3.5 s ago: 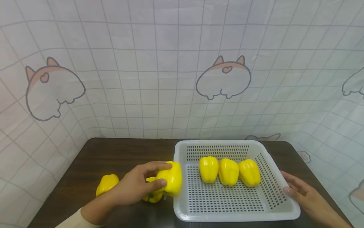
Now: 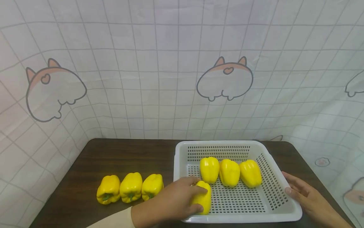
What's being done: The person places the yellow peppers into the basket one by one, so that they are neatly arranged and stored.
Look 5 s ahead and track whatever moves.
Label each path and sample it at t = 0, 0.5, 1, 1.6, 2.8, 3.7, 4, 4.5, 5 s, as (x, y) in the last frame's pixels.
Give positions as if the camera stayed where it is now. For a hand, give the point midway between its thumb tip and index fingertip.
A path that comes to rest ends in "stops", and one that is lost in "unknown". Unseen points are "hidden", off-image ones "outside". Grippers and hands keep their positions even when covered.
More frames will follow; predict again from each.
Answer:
left hand: (205, 197) (199, 192) (197, 194) (198, 191) (178, 179) (143, 175) (131, 177) (118, 178) (111, 180)

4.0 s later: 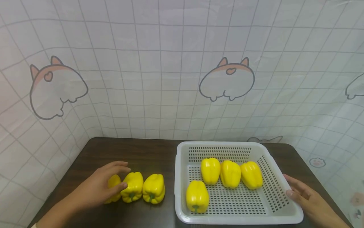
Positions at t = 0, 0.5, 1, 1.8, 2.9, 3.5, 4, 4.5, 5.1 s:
yellow bell pepper: (114, 188) (114, 188) (114, 188) (111, 189) (118, 174) (143, 178) (166, 186) (177, 186) (189, 185)
left hand: (132, 176) (118, 177) (112, 179) (112, 182) (116, 173) (138, 177) (162, 182) (172, 183) (184, 183)

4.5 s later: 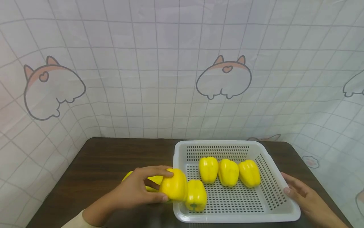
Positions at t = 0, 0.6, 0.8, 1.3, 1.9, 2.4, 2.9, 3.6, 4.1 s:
yellow bell pepper: (174, 185) (186, 184) (190, 186) (199, 188) (209, 189) (214, 190) (220, 192) (225, 197) (224, 199)
left hand: (170, 183) (182, 183) (186, 184) (195, 185) (205, 187) (212, 189) (218, 191) (225, 196) (224, 198)

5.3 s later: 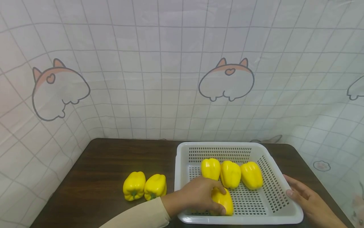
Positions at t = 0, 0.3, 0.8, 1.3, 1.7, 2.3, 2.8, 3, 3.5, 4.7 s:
left hand: (224, 199) (222, 198) (221, 198) (220, 193) (209, 187) (188, 183) (171, 180) (162, 179) (145, 177) (135, 173)

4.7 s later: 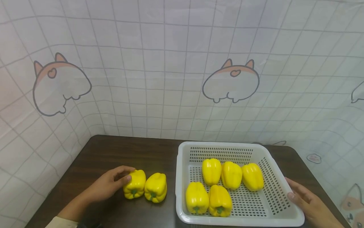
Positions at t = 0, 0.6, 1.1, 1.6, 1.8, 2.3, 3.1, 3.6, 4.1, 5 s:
yellow bell pepper: (134, 184) (134, 186) (134, 186) (133, 183) (133, 180) (137, 177) (154, 179) (168, 179) (177, 180) (191, 179)
left hand: (135, 171) (136, 175) (136, 177) (134, 175) (133, 173) (135, 170) (149, 172) (160, 173) (170, 174) (185, 175)

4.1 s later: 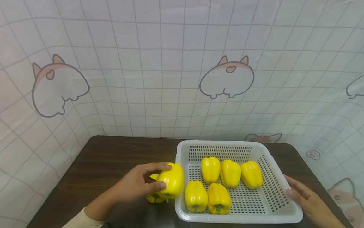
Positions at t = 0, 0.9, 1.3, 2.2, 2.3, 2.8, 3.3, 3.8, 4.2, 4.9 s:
yellow bell pepper: (171, 181) (186, 180) (194, 181) (214, 186) (215, 188) (219, 189) (227, 192) (234, 193) (239, 191) (244, 193)
left hand: (168, 174) (183, 174) (191, 175) (211, 180) (212, 181) (216, 182) (225, 184) (232, 187) (236, 186) (243, 186)

